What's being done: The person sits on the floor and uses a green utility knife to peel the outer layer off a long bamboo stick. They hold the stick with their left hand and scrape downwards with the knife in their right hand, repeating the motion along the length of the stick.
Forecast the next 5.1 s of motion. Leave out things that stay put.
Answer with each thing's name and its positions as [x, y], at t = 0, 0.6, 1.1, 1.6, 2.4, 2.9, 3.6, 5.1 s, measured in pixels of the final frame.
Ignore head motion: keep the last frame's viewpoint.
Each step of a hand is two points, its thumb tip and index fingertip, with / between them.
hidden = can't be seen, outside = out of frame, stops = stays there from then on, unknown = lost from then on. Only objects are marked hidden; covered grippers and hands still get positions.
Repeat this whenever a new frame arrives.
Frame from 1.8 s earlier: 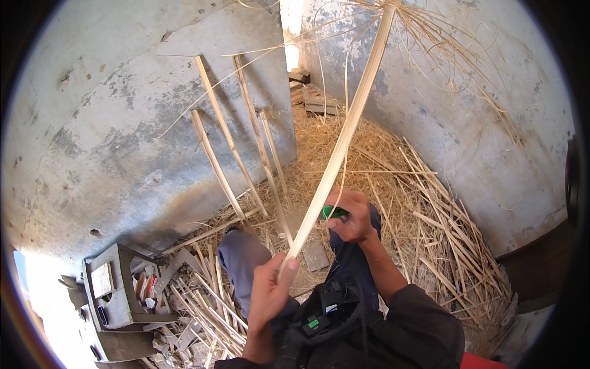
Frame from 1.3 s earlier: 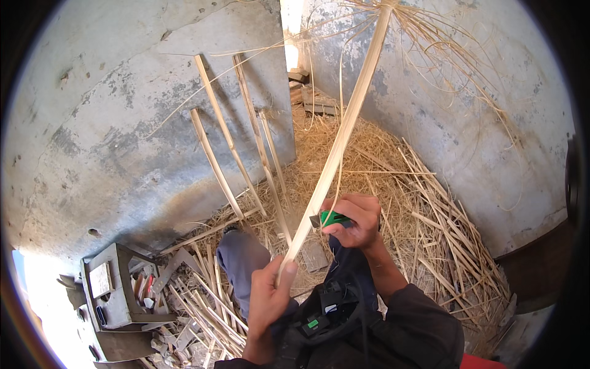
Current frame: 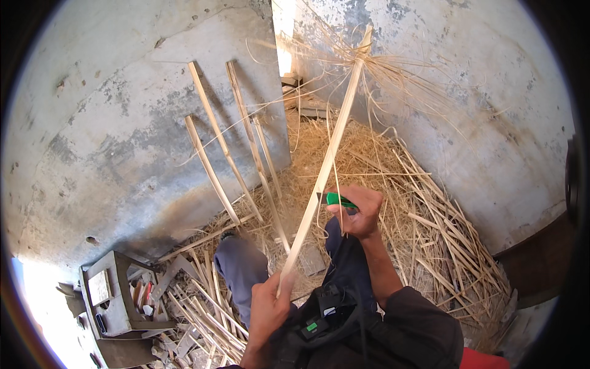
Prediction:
long bamboo stick with frayed end: [330, 157] [335, 186] [326, 166] [332, 152] [319, 131] [311, 129] [313, 129] [302, 136]
green utility knife: [338, 200] [377, 134] [358, 166] [346, 195] [313, 241] [313, 242] [313, 240] [310, 229]
left hand: [292, 275]/[293, 275] [293, 294]/[291, 297] [294, 275]/[289, 277] [301, 258]/[295, 253] [291, 255]/[290, 248] [285, 251]/[289, 254] [283, 253]/[288, 266] [277, 262]/[287, 275]
right hand: [329, 202]/[334, 189] [378, 132]/[374, 128] [358, 158]/[345, 150] [316, 203]/[314, 188] [306, 251]/[302, 229] [306, 252]/[302, 227] [305, 250]/[304, 227] [300, 236]/[306, 216]

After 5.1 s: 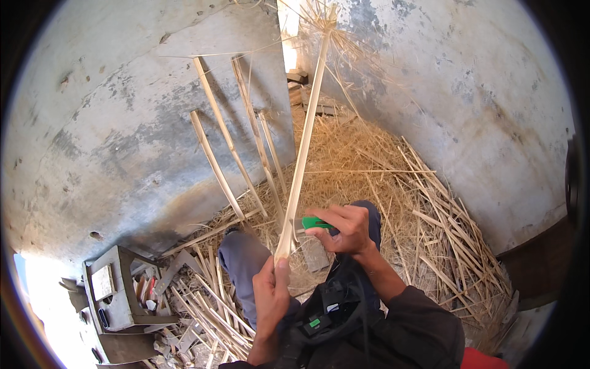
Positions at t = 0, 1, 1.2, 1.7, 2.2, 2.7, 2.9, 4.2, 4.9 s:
long bamboo stick with frayed end: [308, 131] [327, 156] [335, 151] [333, 136] [329, 122] [328, 122] [327, 122] [335, 185] [333, 142]
green utility knife: [314, 223] [351, 164] [347, 174] [342, 179] [328, 222] [323, 227] [323, 226] [370, 142] [334, 217]
left hand: [281, 257]/[291, 270] [284, 275]/[289, 289] [287, 272]/[290, 287] [302, 243]/[294, 234] [301, 239]/[303, 240] [300, 241]/[301, 249] [299, 242]/[299, 251] [303, 284]/[300, 287] [303, 254]/[302, 259]
right hand: [305, 231]/[311, 211] [340, 165]/[331, 160] [327, 179]/[320, 169] [313, 188]/[311, 174] [318, 231]/[322, 216] [312, 238]/[322, 219] [311, 237]/[324, 218] [363, 139]/[365, 134] [328, 220]/[323, 210]

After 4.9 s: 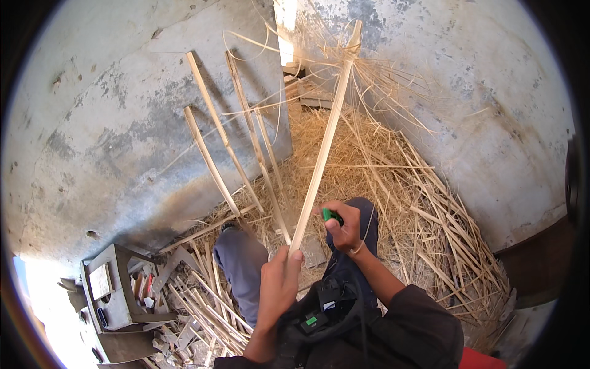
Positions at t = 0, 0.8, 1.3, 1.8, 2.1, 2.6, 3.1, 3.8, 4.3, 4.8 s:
long bamboo stick with frayed end: [328, 138] [328, 125] [329, 143] [327, 156] [326, 167] [332, 163] [326, 146] [329, 136] [322, 142] [326, 160]
green utility knife: [330, 216] [320, 232] [329, 216] [339, 193] [348, 170] [353, 153] [324, 220] [322, 227] [320, 227] [337, 198]
left hand: [298, 254]/[297, 259] [298, 252]/[299, 257] [299, 262]/[300, 269] [297, 268]/[296, 275] [298, 275]/[297, 282] [299, 271]/[299, 274] [296, 258]/[299, 262] [294, 255]/[297, 264] [292, 258]/[294, 267] [295, 268]/[294, 277]
right hand: [323, 219]/[319, 208] [308, 242]/[316, 223] [318, 223]/[325, 209] [325, 200]/[331, 188] [339, 167]/[343, 159] [351, 158]/[347, 149] [316, 227]/[321, 213] [311, 237]/[322, 218] [309, 236]/[320, 218] [323, 206]/[331, 194]

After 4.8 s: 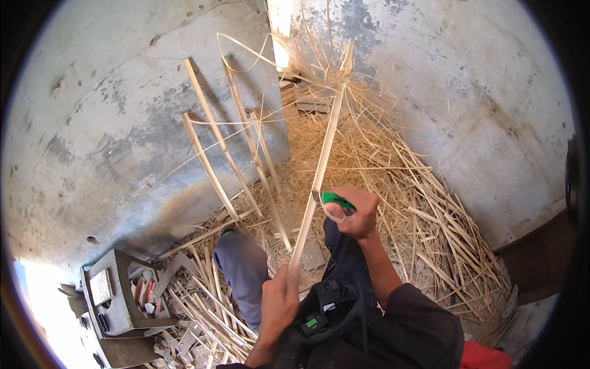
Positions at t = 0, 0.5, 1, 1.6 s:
long bamboo stick with frayed end: [323, 162] [309, 165] [324, 187] [326, 185]
green utility knife: [334, 199] [325, 190] [357, 145] [354, 149]
left hand: [294, 269]/[294, 279] [289, 271]/[290, 279] [297, 283]/[297, 296] [294, 281]/[295, 296]
right hand: [320, 208]/[328, 195] [315, 195]/[320, 183] [346, 140]/[348, 132] [359, 138]/[346, 151]

